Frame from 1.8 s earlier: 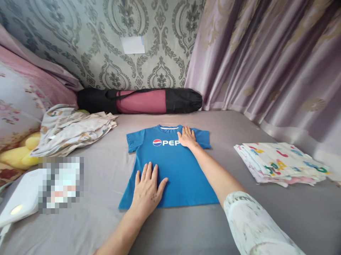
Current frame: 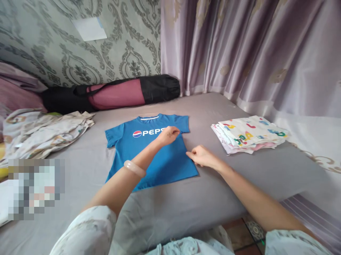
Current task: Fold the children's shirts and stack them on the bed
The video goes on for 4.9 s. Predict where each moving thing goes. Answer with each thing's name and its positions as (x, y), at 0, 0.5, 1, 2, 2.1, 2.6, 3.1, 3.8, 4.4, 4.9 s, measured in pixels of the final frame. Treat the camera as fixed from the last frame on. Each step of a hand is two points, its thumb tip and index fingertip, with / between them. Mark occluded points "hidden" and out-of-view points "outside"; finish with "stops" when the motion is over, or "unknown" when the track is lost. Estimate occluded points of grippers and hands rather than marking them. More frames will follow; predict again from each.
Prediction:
left hand: (178, 133)/(180, 134) (190, 123)/(186, 122) (187, 120)/(186, 120) (157, 122)/(152, 116) (156, 125)/(157, 118) (156, 128)/(157, 117) (156, 127)/(157, 118) (152, 126)/(150, 116) (150, 124)/(147, 117) (146, 119)/(148, 117)
right hand: (186, 153)/(194, 162) (187, 164)/(199, 169) (185, 165)/(191, 166) (181, 174)/(168, 169) (176, 176)/(170, 173) (167, 151)/(168, 140) (163, 129)/(166, 124) (161, 120)/(163, 114) (155, 124)/(155, 118) (153, 124)/(153, 119)

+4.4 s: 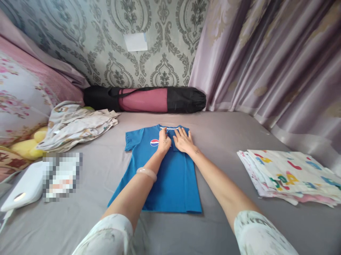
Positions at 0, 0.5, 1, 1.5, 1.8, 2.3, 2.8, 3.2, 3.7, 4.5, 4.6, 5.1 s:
left hand: (168, 135)/(168, 127) (166, 130)/(168, 127) (170, 131)/(170, 128) (172, 132)/(170, 129) (169, 134)/(171, 129) (169, 138)/(171, 130) (171, 136)/(172, 130) (173, 133)/(169, 131) (173, 134)/(170, 129) (183, 140)/(186, 140) (183, 141)/(187, 140) (178, 144)/(178, 139)
right hand: (174, 136)/(175, 129) (173, 136)/(172, 130) (177, 147)/(180, 138) unknown

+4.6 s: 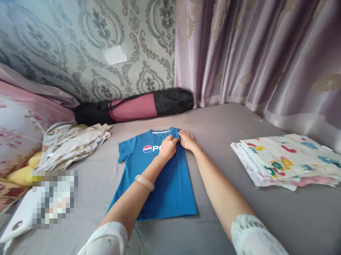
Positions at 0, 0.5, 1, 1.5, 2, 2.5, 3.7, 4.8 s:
blue Pepsi children's T-shirt: (163, 170) (161, 170) (162, 169) (162, 170) (161, 169) (160, 170) (152, 173) (147, 171)
left hand: (175, 143)/(180, 141) (170, 146)/(170, 142) (168, 147)/(171, 143) (165, 148)/(167, 142) (161, 148)/(164, 141) (159, 146)/(161, 141) (120, 195)/(119, 186) (115, 194)/(117, 199)
right hand: (182, 138)/(177, 132) (179, 133)/(178, 135) (177, 133)/(179, 131) (167, 135)/(172, 129) (168, 135)/(173, 129) (164, 140)/(171, 133) (164, 136)/(169, 130) (120, 149)/(122, 144)

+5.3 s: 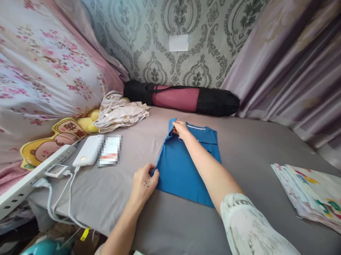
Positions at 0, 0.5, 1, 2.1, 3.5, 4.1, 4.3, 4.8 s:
blue Pepsi children's T-shirt: (188, 160) (196, 162) stops
left hand: (156, 170)/(156, 172) (172, 175)/(173, 175) (173, 177)/(174, 176) (176, 181)/(175, 184) (180, 178)/(179, 168) (180, 131)/(184, 128) (180, 131)/(183, 128) (178, 128)/(182, 127)
right hand: (172, 124)/(172, 124) (190, 128)/(190, 128) (193, 131)/(192, 130) (181, 124)/(180, 124) (174, 127)/(176, 124) (195, 132)/(196, 132) (196, 131)/(196, 131) (186, 135)/(180, 131)

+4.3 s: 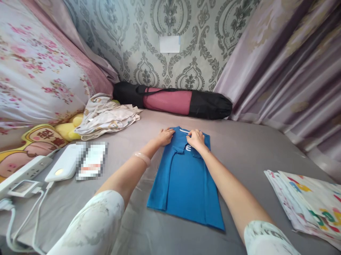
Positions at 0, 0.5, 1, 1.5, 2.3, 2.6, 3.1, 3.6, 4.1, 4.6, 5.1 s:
left hand: (172, 136)/(176, 132) (170, 132)/(175, 131) (173, 131)/(172, 128) (164, 135)/(165, 131) (162, 136)/(168, 131) (165, 136)/(170, 133) (169, 139)/(172, 136) (169, 140)/(172, 137) (179, 141)/(177, 133) (185, 140)/(180, 133) (185, 137)/(178, 129)
right hand: (188, 136)/(189, 135) (178, 141)/(172, 136) (173, 144)/(167, 142) (166, 137)/(169, 131) (170, 141)/(173, 133) (161, 154)/(166, 143) (154, 169)/(160, 155) (144, 189)/(151, 169) (198, 146)/(204, 139) (196, 141)/(201, 138) (194, 138)/(199, 134)

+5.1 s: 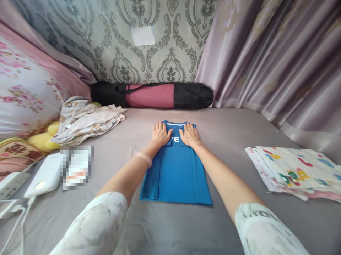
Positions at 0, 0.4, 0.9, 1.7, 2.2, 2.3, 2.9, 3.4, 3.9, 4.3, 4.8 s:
blue Pepsi children's T-shirt: (176, 159) (176, 159) (176, 159) (176, 159) (174, 158) (175, 157) (176, 158) (175, 152) stops
left hand: (172, 130)/(165, 123) (172, 152)/(167, 141) (170, 180)/(171, 162) (167, 208)/(169, 185) (166, 194)/(165, 195) (165, 191)/(166, 190) (147, 188)/(155, 183) (153, 169)/(152, 171) (152, 165)/(150, 160) (171, 186)/(175, 167) (167, 185)/(174, 168)
right hand: (181, 129)/(186, 124) (182, 152)/(184, 141) (180, 175)/(181, 158) (179, 201)/(174, 182) (178, 202)/(174, 190) (186, 195)/(178, 184) (210, 193)/(196, 182) (201, 172)/(202, 176) (205, 170)/(201, 160) (181, 187)/(173, 169) (182, 186)/(172, 172)

